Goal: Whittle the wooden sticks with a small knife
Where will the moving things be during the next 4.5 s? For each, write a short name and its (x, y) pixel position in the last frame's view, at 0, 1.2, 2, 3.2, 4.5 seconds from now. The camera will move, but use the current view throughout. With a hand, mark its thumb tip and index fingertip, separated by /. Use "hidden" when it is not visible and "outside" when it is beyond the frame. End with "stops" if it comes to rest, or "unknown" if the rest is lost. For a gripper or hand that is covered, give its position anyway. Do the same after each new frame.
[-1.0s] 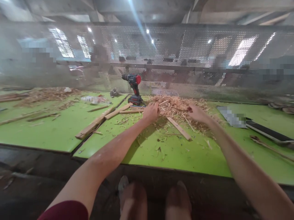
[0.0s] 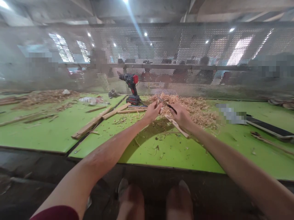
left hand: (161, 103)/(160, 109) (164, 105)/(156, 111) (164, 104)/(154, 112) (163, 106)/(161, 112) (164, 105)/(156, 114)
right hand: (169, 109)/(164, 107) (170, 110)/(166, 111) (170, 110)/(166, 111) (170, 111)/(166, 111) (171, 112)/(167, 113)

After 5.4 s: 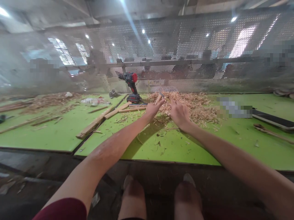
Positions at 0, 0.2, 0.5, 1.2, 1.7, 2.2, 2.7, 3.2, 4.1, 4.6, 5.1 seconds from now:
thin whittled wooden stick: (158, 100) (157, 99) (159, 98) (164, 101) (171, 107) (165, 97) (165, 93) (171, 97) (169, 96) (155, 96) (159, 105)
small knife: (167, 100) (165, 99) (165, 103) (173, 98) (178, 96) (176, 101) (171, 104) (186, 95) (182, 99) (180, 101) (176, 97)
right hand: (174, 107)/(170, 101) (172, 104)/(168, 100) (168, 106)/(164, 108) (171, 102)/(167, 104) (174, 100)/(171, 97) (173, 100)/(171, 99) (171, 105)/(168, 103) (184, 97)/(182, 96) unknown

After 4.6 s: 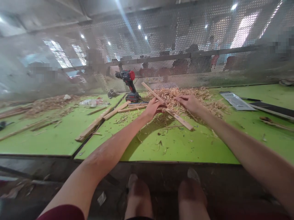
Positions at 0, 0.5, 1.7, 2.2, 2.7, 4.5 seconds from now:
thin whittled wooden stick: (154, 94) (159, 102) (164, 100) stops
small knife: (181, 98) (176, 93) hidden (182, 93) (173, 100) (173, 100)
left hand: (164, 102)/(163, 101) (169, 105)/(171, 100) (166, 101)/(164, 105) stops

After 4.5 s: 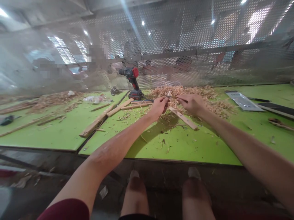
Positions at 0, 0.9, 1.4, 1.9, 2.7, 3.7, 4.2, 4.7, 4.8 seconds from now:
small knife: (177, 98) (183, 97) (192, 91) (195, 91) (201, 90) (177, 100) (203, 90) (175, 101) (176, 101)
right hand: (177, 99)/(175, 97) (181, 98)/(179, 96) (190, 91)/(188, 91) unknown

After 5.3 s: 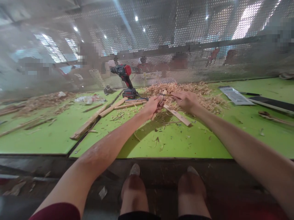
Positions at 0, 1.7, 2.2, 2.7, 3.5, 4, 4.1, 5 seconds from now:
thin whittled wooden stick: (163, 96) (164, 96) (164, 98) (163, 94) (163, 99) (159, 95) (158, 95) (170, 95)
small knife: (172, 95) (172, 97) (174, 96) (176, 95) (180, 94) (195, 87) (182, 85) (173, 92)
left hand: (162, 97)/(165, 101) (163, 99)/(166, 100) (164, 100)/(167, 102) (163, 98)/(167, 99) (164, 100)/(167, 101) (158, 95)/(159, 94) (157, 93)/(157, 93) (169, 102)/(168, 98)

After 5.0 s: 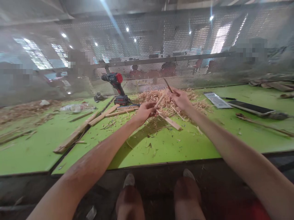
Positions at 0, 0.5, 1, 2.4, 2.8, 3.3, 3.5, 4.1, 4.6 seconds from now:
thin whittled wooden stick: (159, 101) (154, 94) (155, 95) (154, 100) (155, 99) (157, 102) (158, 100) (158, 97) (158, 97)
small knife: (163, 98) (159, 101) (158, 101) (174, 92) (160, 102) (169, 100) (188, 93) (164, 100) (191, 94)
left hand: (159, 108)/(158, 104) (154, 103)/(153, 101) (154, 104)/(151, 103) (153, 105)/(150, 104) (155, 105)/(151, 104) (157, 108)/(153, 107) (157, 107)/(154, 106) (153, 107)/(154, 107) (153, 107)/(154, 107)

